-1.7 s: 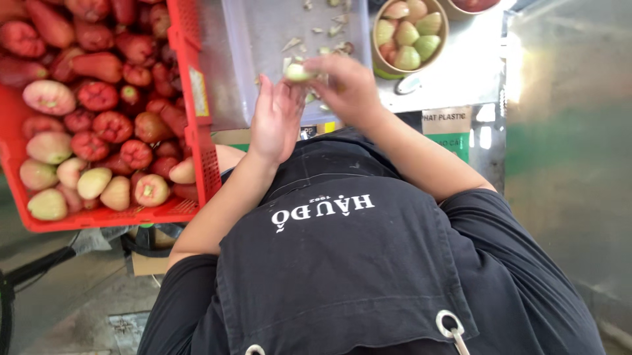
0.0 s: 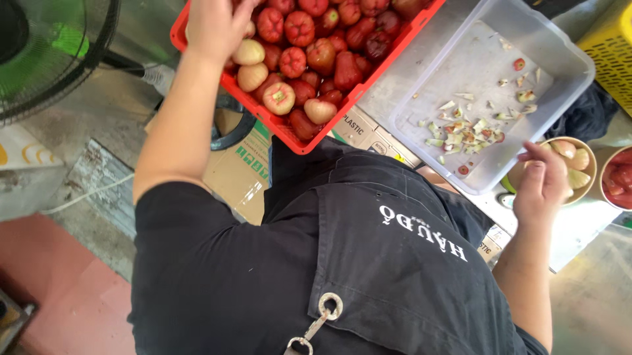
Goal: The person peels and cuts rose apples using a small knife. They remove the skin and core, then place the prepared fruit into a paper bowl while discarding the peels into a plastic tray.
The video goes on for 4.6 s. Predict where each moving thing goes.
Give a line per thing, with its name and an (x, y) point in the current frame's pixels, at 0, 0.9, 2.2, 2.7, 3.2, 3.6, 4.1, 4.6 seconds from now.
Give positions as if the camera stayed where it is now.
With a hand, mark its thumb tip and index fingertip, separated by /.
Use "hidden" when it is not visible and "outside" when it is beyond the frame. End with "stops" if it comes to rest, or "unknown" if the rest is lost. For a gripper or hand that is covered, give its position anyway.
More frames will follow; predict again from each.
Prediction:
small knife with yellow handle: hidden (465, 139) (463, 164) (450, 143) (469, 163) (465, 148) (494, 147) (502, 152)
red and green rose apple: hidden (475, 107) (449, 117) (466, 126) (471, 137) (464, 125) (477, 136) (525, 138)
right hand: (533, 160)/(527, 147) (477, 146)/(483, 101) (474, 135)/(480, 118) (459, 145)/(473, 113) (484, 157)/(458, 145) (468, 161)/(483, 130) (503, 142)/(495, 114) (485, 143)/(508, 130)

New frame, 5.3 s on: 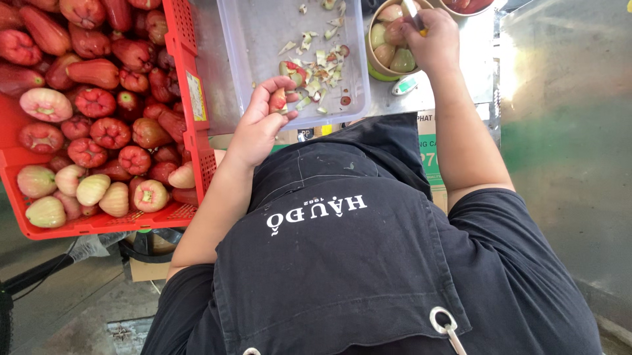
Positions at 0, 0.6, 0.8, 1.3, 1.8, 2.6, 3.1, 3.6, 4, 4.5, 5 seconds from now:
small knife with yellow handle: (417, 20) (417, 19) (402, 30) (367, 59) (332, 87) (411, 35) (456, 42) (354, 71) (337, 79) (313, 92) (322, 95)
red and green rose apple: (292, 73) (292, 73) (292, 73) (292, 73) (292, 73) (290, 79) (289, 78) (319, 77) (280, 78) (275, 76) (278, 82)
left hand: (285, 117)/(288, 80) (286, 119)/(294, 79) (274, 98)/(278, 55) (271, 98)/(269, 57) (309, 116)/(282, 62) (297, 105)/(283, 65) (295, 94)/(281, 61) (319, 104)/(306, 47) (301, 96)/(286, 41) (296, 94)/(279, 42) (262, 92)/(279, 55)
right hand: (401, 30)/(413, 22) (394, 26)/(409, 18) (352, 76)/(340, 48) (307, 89)/(291, 62) (310, 100)/(315, 76) (392, 55)/(406, 46) (431, 31)/(438, 36) (345, 84)/(336, 70) (335, 76)/(315, 68) (321, 94)/(310, 52) (327, 82)/(303, 71)

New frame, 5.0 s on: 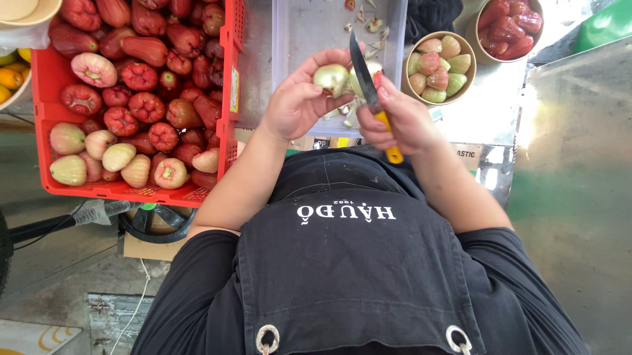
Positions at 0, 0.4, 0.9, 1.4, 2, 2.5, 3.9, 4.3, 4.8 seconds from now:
small knife with yellow handle: (373, 101) (381, 113) (352, 91) (383, 76) (471, 68) hidden (394, 82) (506, 72) (501, 67)
red and green rose apple: (346, 79) (358, 109) (332, 76) (330, 81) (330, 81) (355, 75) (364, 87) (476, 68) (475, 60)
left hand: (320, 87)/(342, 56) (348, 109)/(372, 94) (348, 93)/(333, 54) (350, 96)/(337, 60) (342, 85)/(343, 56) (340, 77)/(353, 53) (371, 109)/(363, 64) (422, 83)/(437, 63) (442, 56)/(462, 35)
right hand: (382, 89)/(359, 75) (386, 99)/(364, 124) (364, 106)/(359, 63) (385, 66)/(369, 55) (450, 46)/(458, 42) (442, 51)/(439, 37) (373, 90)/(381, 68) (481, 67)/(489, 63) (480, 58)/(486, 53)

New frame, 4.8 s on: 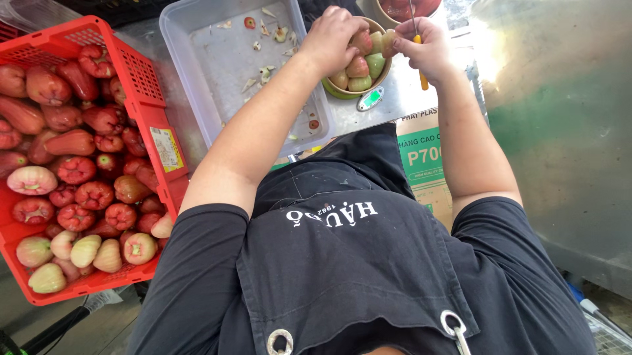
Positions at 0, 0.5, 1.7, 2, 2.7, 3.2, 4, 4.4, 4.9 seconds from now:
small knife with yellow handle: (418, 41) (394, 33) (420, 36) (404, 52) (398, 64) (461, 98) (481, 76) (448, 86) (355, 146)
red and green rose apple: (391, 42) (368, 45) (363, 48) hidden hidden hidden hidden hidden hidden
paper bowl of pale rose apple wedges: (357, 57) (357, 57) (357, 57) (357, 57) (356, 57) (424, 63) (439, 74) (428, 83) (445, 80)
left hand: (355, 51)/(365, 25) (353, 36)/(351, 18) (318, 38)/(316, 21) (289, 50)/(282, 34) (237, 116)/(232, 99) (199, 152)/(193, 135) (71, 177)/(59, 171) (122, 150)/(119, 142) (215, 183)/(219, 177)
right hand: (393, 40)/(398, 32) (380, 40)/(380, 28) (395, 35)/(397, 23) (391, 54)/(390, 50) (390, 65)/(385, 73) (449, 84)/(446, 90) (463, 86)/(461, 77) (427, 87)/(423, 81) (332, 143)/(343, 104)

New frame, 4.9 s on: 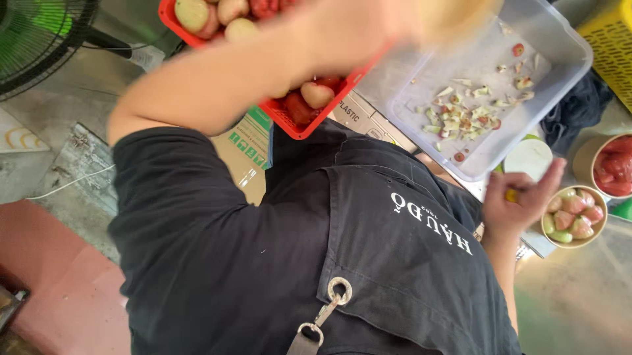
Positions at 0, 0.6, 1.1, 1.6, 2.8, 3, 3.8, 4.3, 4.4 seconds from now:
small knife with yellow handle: (512, 195) hidden hidden (478, 143) (460, 133) (479, 135) (460, 118) (478, 146) (487, 138)
brown paper bowl: (452, 18) (589, 173) (570, 173) stops
pale pink rose apple: outside outside outside (494, 110) (472, 107) (452, 84) (465, 113) (468, 118) (471, 111)
left hand: (407, 102)/(414, 101) outside outside (477, 84)/(493, 91) (472, 118)/(470, 85) (453, 83)/(461, 70) (457, 127)/(476, 105) (461, 129)/(482, 102) (463, 127)/(483, 94)
right hand: (497, 175)/(551, 165) (542, 192)/(543, 187) (538, 187)/(566, 166) (489, 144)/(501, 98) (464, 129)/(479, 102) (493, 125)/(487, 115) (462, 132)/(475, 102) (487, 140)/(460, 134) (483, 144)/(481, 120)

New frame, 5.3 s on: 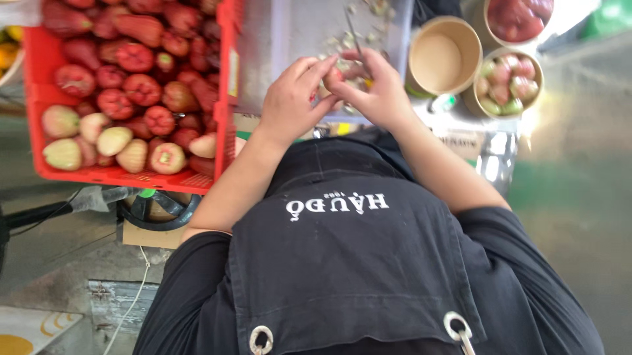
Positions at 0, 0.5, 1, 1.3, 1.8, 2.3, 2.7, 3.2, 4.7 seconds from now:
small knife with yellow handle: (361, 57) (448, 34) (336, 83) (336, 78) (371, 63) (434, 31) (441, 37) (449, 51) (434, 45)
left hand: (338, 97)/(333, 53) (328, 97)/(329, 65) (329, 88)/(319, 43) (329, 93)/(323, 48) (344, 106)/(331, 44) (342, 104)/(333, 53) (338, 103)/(334, 60) (339, 103)/(337, 70) (333, 103)/(330, 76)
right hand: (345, 78)/(352, 52) (440, 39)/(453, 31) (355, 94)/(346, 57) (346, 84)/(333, 59) (355, 78)/(360, 53) (428, 50)/(446, 42) (436, 54)/(449, 48) (440, 59)/(459, 61) (414, 69)/(436, 40)

